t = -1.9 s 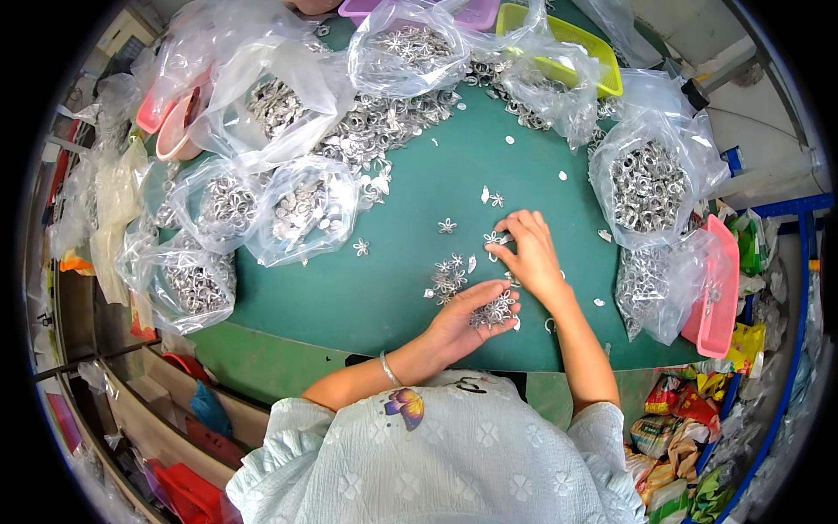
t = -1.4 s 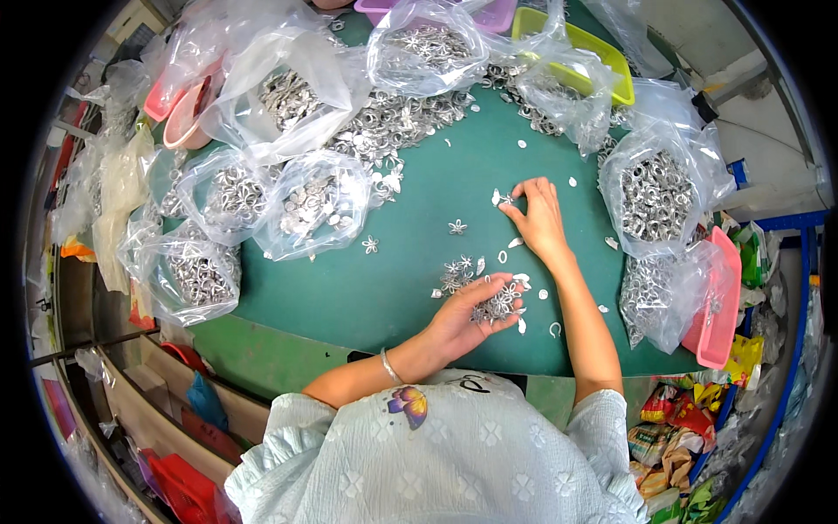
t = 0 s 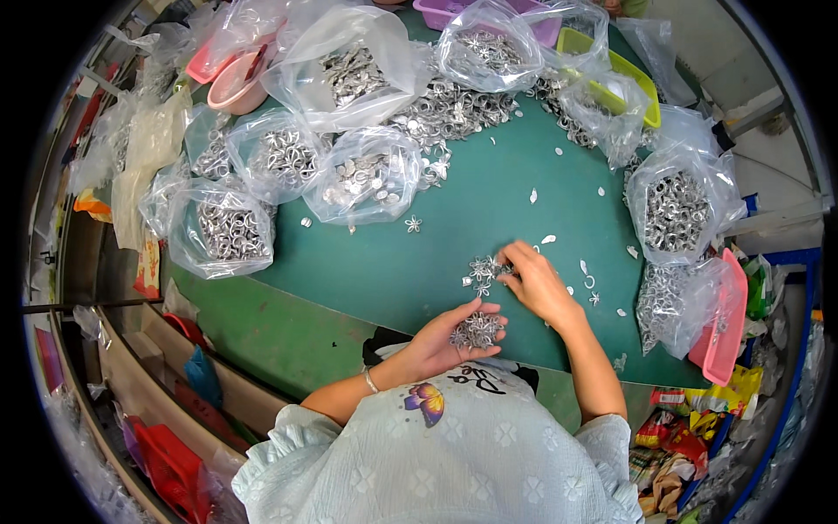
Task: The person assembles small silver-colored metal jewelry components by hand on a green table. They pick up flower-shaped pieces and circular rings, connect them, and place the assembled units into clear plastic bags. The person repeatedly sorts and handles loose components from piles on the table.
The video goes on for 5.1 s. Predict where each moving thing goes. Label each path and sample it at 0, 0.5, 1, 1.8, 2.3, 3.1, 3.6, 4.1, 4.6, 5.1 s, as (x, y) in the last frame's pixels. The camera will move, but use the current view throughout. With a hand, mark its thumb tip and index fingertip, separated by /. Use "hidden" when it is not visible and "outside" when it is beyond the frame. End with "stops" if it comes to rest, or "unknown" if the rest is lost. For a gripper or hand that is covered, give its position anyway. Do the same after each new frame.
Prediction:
handful of silver flower pieces: (477, 331) (477, 326) (472, 326) (469, 316) (478, 293) (469, 304) (488, 295) (490, 300) (502, 301) (493, 301)
left hand: (472, 300)/(495, 310) (477, 298)/(495, 303) (470, 298)/(492, 302) (461, 290)/(483, 293) (469, 265)/(492, 263) (462, 281)/(480, 273) (482, 271)/(495, 266) (484, 274)/(496, 274) (500, 272)/(516, 275) (489, 274)/(503, 274)
right hand: (503, 278)/(505, 261) (497, 291)/(492, 257) (505, 277)/(503, 266) (510, 274)/(509, 264) (521, 282)/(518, 254) (511, 285)/(515, 267) (532, 282)/(537, 269) (587, 294)/(595, 289) (565, 278)/(569, 272) (549, 287)/(556, 282)

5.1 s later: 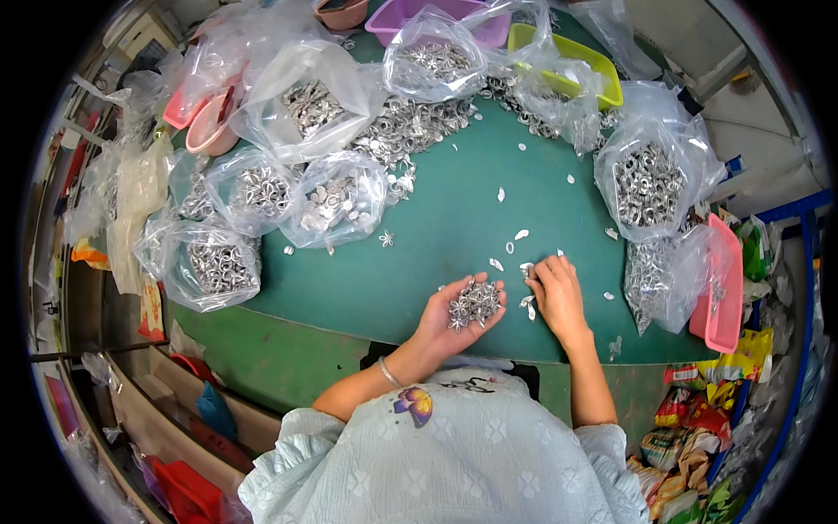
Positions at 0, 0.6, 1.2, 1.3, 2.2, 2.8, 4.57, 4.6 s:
handful of silver flower pieces: (474, 304) (474, 302) (470, 301) (469, 301) (467, 313) (471, 311) (418, 290) (418, 291)
left hand: (467, 278)/(480, 276) (467, 277)/(481, 273) (462, 276)/(475, 272) (461, 276)/(475, 272) (464, 285)/(474, 288) (464, 284)/(480, 284) (406, 267)/(424, 265) (407, 267)/(424, 265)
right hand: (531, 283)/(537, 278) (535, 284)/(542, 280) (532, 286)/(541, 284) (529, 217)/(536, 218) (572, 279)/(581, 264) (540, 282)/(535, 277) (184, 175)/(179, 179) (191, 166)/(186, 172)

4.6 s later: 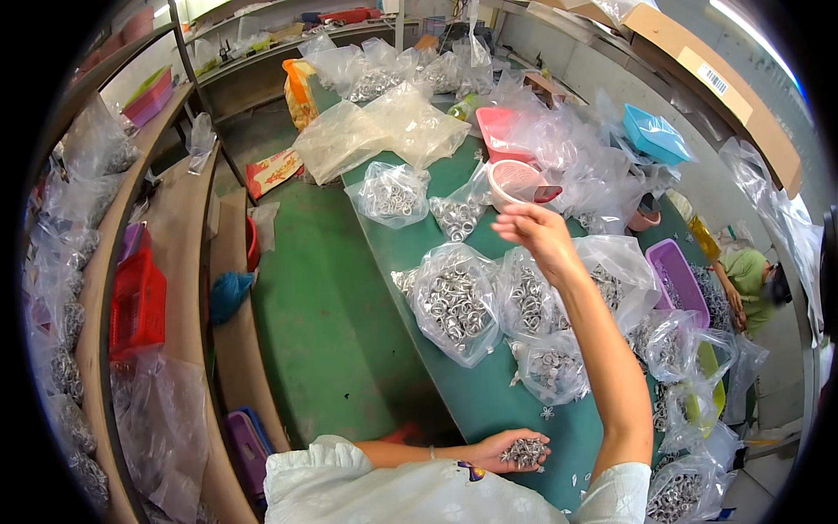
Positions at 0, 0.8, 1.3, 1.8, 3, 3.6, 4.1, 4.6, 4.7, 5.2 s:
handful of silver flower pieces: (525, 452) (538, 432) (536, 430) (538, 430) (534, 421) (538, 431) (555, 452) (591, 410) (626, 372) hidden
left hand: (536, 434)/(544, 442) (547, 419)/(560, 417) (545, 409)/(555, 416) (549, 407)/(557, 415) (541, 399)/(551, 408) (544, 410)/(553, 412) (570, 434)/(572, 437) (605, 391)/(608, 392) (637, 352)/(640, 352) (678, 311)/(673, 309)
right hand: (515, 217)/(503, 211) (430, 254)/(434, 241) (432, 264)/(430, 254) (432, 263)/(431, 250) (573, 351)/(571, 340) (565, 471)/(564, 465) (579, 501)/(581, 497) (585, 496)/(587, 491) (583, 494)/(584, 490) (585, 502)/(582, 498)

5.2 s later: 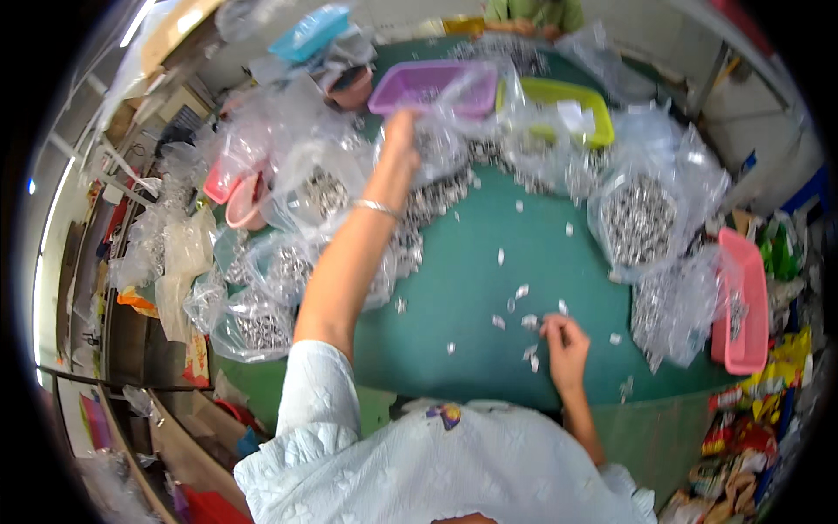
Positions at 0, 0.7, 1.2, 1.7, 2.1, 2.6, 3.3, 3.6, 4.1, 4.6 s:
silver flower piece: (399, 305) (399, 305) (399, 305) (399, 305) (399, 305) (422, 309) (456, 315) (443, 315) stops
small silver oval ring: (511, 305) (511, 305) (495, 305) (464, 330) (514, 345) hidden hidden hidden hidden hidden
left hand: (417, 110)/(422, 111) (504, 312)/(507, 296) (493, 312)/(496, 305) (458, 334)/(461, 328) (489, 345)/(494, 333) (390, 320)/(396, 304) (446, 327)/(449, 314) (460, 340)/(480, 315) (453, 355)/(453, 336) (451, 352)/(450, 342)
right hand: (551, 323)/(546, 322) (533, 328)/(538, 316) (572, 327)/(578, 323) (540, 336)/(541, 328) (523, 346)/(526, 340) (695, 350)/(695, 354) (554, 340)/(559, 330) (559, 313)/(565, 296) (516, 317)/(519, 288) (515, 364)/(510, 337)

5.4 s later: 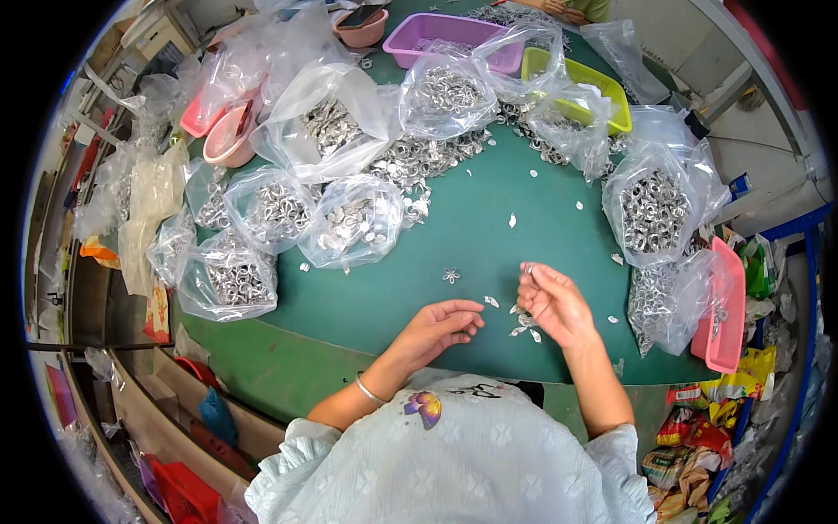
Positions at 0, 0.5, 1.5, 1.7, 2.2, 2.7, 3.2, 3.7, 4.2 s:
bunch of silver leaf pieces: (525, 324) (525, 324) hidden hidden (513, 393) (497, 388) (481, 383) (467, 393) (428, 344)
left hand: (467, 317)/(481, 311) (465, 318)/(476, 312) (474, 359)/(502, 372) (477, 359)/(506, 372) (531, 383)/(539, 396) (531, 373)/(542, 378) (488, 363)/(507, 374) (488, 379)/(492, 396) (428, 315)/(442, 303)
right hand: (537, 269)/(524, 268) (510, 40)/(500, 37) (473, 354)/(471, 319) (469, 405)/(458, 379) (595, 344)/(596, 328) (524, 396)/(522, 388) (490, 290)/(499, 254) (502, 381)/(493, 374) (415, 253)/(404, 241)

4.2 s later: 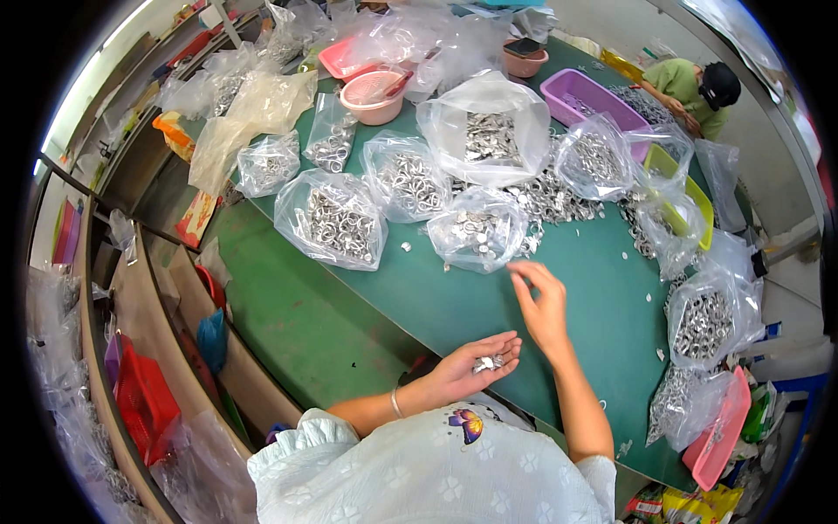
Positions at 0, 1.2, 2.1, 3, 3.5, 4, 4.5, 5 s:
clear plastic bag of flower pieces: (596, 157) (596, 157) (596, 157) (596, 157) (596, 138) (585, 109) (585, 117) (574, 113)
bunch of silver leaf pieces: (488, 363) hidden (555, 308) hidden hidden hidden hidden hidden
left hand: (502, 337)/(515, 332) (454, 292)/(457, 315) (548, 303)/(557, 279) (546, 246)/(539, 194) (555, 195)/(546, 159) (578, 144)/(556, 98) (584, 79)/(573, 78) (575, 64)/(581, 60)
right hand: (517, 278)/(513, 265) (308, 144)/(303, 145) (567, 291)/(558, 283) (584, 216)/(623, 180) (630, 134)/(626, 136) (618, 83)/(607, 87) (614, 148)/(622, 149) (565, 173)/(568, 162)

